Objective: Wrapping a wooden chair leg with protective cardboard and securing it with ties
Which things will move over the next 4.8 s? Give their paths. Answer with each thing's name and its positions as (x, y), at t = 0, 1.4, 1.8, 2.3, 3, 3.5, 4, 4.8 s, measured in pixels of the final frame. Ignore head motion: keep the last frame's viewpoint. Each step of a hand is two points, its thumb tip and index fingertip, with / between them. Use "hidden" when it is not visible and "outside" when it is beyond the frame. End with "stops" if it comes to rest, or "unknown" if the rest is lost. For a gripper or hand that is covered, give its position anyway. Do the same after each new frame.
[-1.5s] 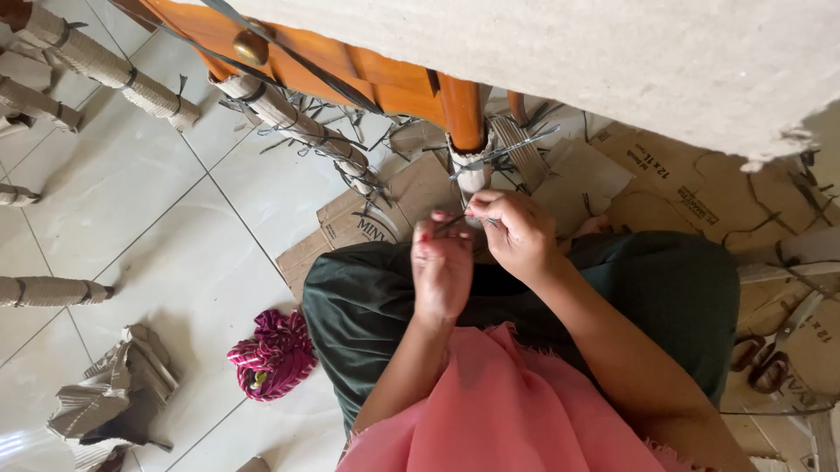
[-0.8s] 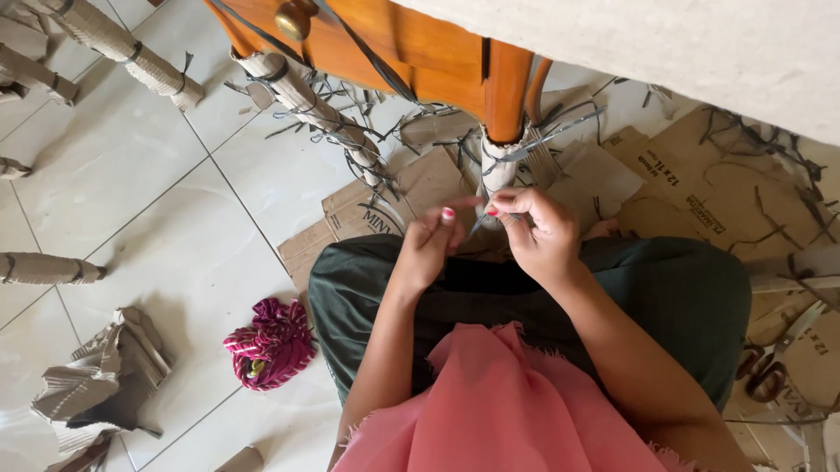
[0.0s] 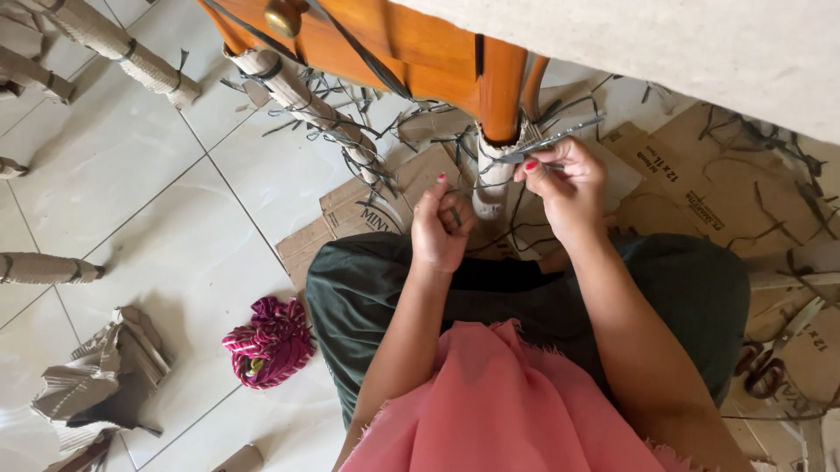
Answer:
left hand: (444, 178)/(436, 216) (493, 195)/(487, 199) (486, 195)/(488, 193) (483, 217)/(480, 192) (483, 212)/(460, 188) (485, 202)/(458, 181) (484, 200)/(464, 195) (455, 192)/(443, 206)
right hand: (526, 158)/(532, 162) (487, 191)/(488, 188) (501, 185)/(497, 187) (503, 182)/(505, 186) (495, 190)/(490, 190) (500, 194)/(493, 195) (493, 204)/(493, 193) (510, 183)/(515, 185)

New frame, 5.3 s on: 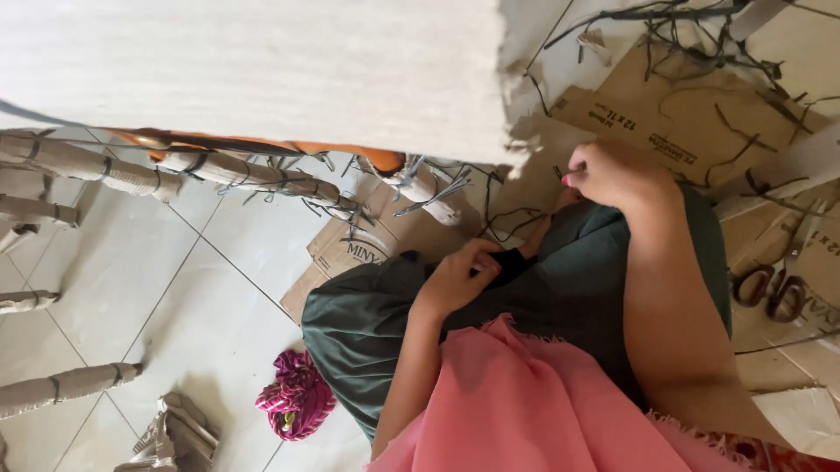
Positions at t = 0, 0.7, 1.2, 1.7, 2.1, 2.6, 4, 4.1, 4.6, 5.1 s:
gray plastic tie strip: hidden hidden hidden (482, 152) (459, 152) (432, 176) (451, 232) stops
left hand: (492, 268)/(499, 250) (494, 286)/(494, 271) (487, 285)/(489, 272) (457, 267)/(465, 254) (406, 218)/(413, 208) (386, 193)/(392, 182) (454, 224)/(456, 224) (454, 225)/(457, 226) (442, 225)/(452, 215) (446, 230)/(445, 215)
right hand: (570, 179)/(573, 173) (479, 200)/(496, 194) (486, 209)/(494, 204) (494, 139)/(500, 157) (478, 130)/(476, 134) (451, 159)/(465, 166) (459, 228)/(451, 239) (458, 230)/(450, 240) (456, 223)/(444, 230) (448, 231)/(436, 242)

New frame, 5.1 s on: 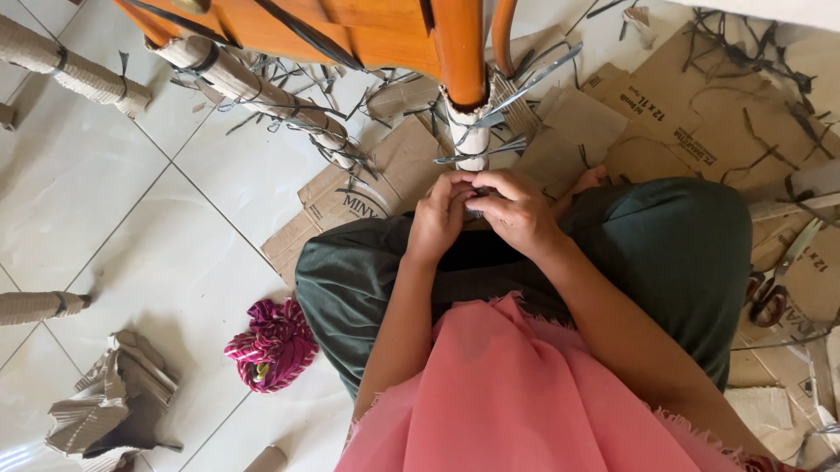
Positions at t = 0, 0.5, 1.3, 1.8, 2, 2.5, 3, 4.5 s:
left hand: (471, 193)/(474, 177) (465, 189)/(473, 185) (469, 194)/(472, 183) (459, 198)/(446, 177) (460, 198)/(447, 174) (455, 192)/(459, 196) (446, 184)/(454, 188) (472, 182)/(471, 188)
right hand: (478, 193)/(464, 203) (482, 190)/(470, 202) (479, 181)/(465, 194) (467, 186)/(474, 188) (467, 192)/(473, 193) (474, 193)/(474, 196) (478, 202)/(481, 206) (474, 189)/(474, 178)

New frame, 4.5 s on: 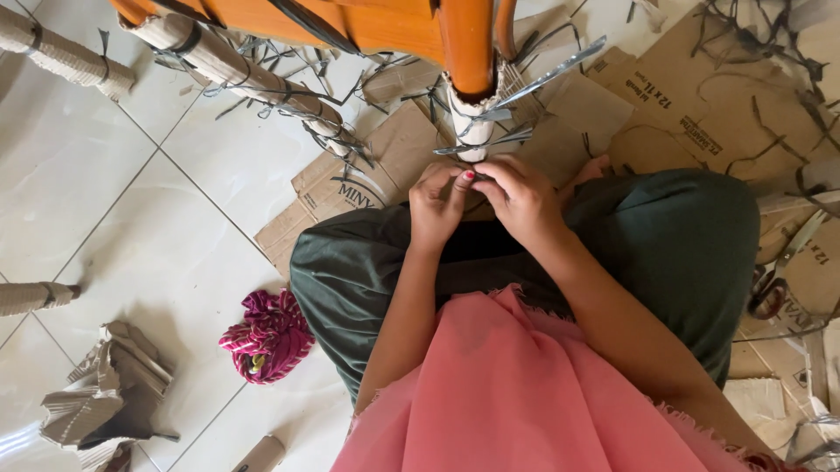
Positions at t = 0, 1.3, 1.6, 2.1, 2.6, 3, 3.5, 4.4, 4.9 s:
gray plastic tie strip: (472, 170) (466, 171) (469, 172) (465, 175) (471, 167) (466, 168) (463, 151) (470, 129) (470, 129)
thin dark plastic tie strip: hidden hidden hidden hidden (493, 197) (493, 197) (493, 197) (491, 196) (498, 159)
left hand: (471, 171)/(469, 177) (461, 174)/(440, 165) (463, 176)/(428, 154) (460, 173)/(435, 164) (450, 172)/(436, 167) (472, 177)/(449, 154) (463, 156)/(458, 143) (438, 152)/(432, 128) (435, 158)/(435, 136)
right hand: (473, 179)/(473, 167) (483, 169)/(470, 172) (481, 174)/(477, 173) (473, 175)/(470, 170) (512, 160)/(508, 149) (464, 157)/(472, 130) (463, 134)/(474, 126) (522, 174)/(521, 182) (543, 119)/(558, 116)

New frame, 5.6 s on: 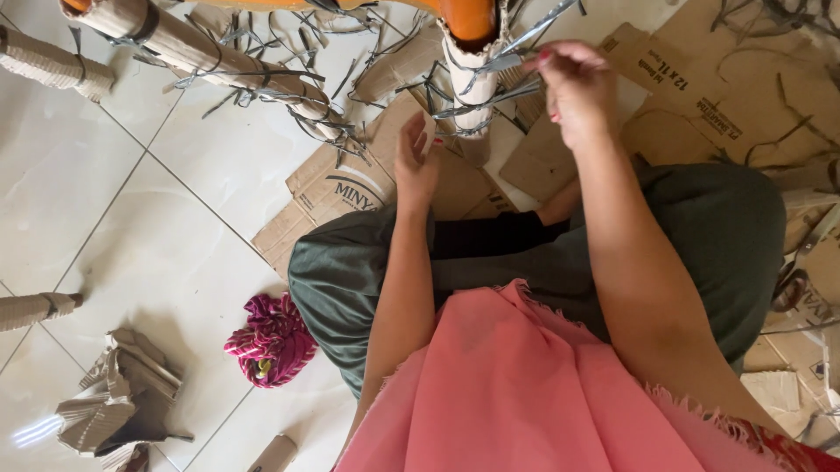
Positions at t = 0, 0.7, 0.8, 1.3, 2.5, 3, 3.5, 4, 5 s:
thin dark plastic tie strip: (496, 89) (451, 115) (452, 125) (472, 161) (472, 157) (468, 154) (467, 156) (472, 163) (472, 151)
left hand: (433, 144)/(422, 114) (414, 128)/(399, 104) (425, 137)/(415, 125) (454, 172)/(453, 178) (470, 162)/(470, 155) (459, 156)/(454, 147) (457, 159)/(451, 146) (477, 163)/(470, 160) (449, 165)/(463, 166)
right hand: (546, 50)/(532, 56) (507, 109)/(504, 113) (514, 113)/(503, 119) (504, 158)/(498, 160) (481, 158)/(475, 152) (482, 163)/(480, 161) (484, 169)/(481, 170) (481, 169)/(479, 166) (504, 140)/(498, 136)

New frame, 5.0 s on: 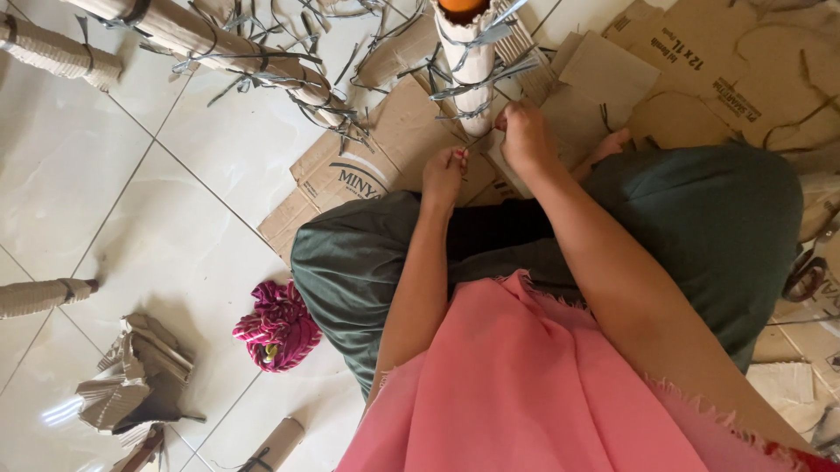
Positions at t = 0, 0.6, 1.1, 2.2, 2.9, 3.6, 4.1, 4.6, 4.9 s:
left hand: (454, 154)/(469, 155) (467, 146)/(468, 143) (476, 129)/(482, 141) (492, 143)/(485, 140) (489, 151)/(483, 144) (488, 152)/(481, 144) (486, 155)/(482, 146) (488, 148)/(481, 143) (490, 148)/(481, 142)
right hand: (510, 127)/(504, 124) (510, 130)/(504, 126) (508, 126)/(506, 124) (500, 149)/(500, 133) (500, 150)/(501, 147) (490, 139)/(492, 134) (491, 141)/(489, 132) (495, 142)/(486, 137) (492, 141)/(483, 138)

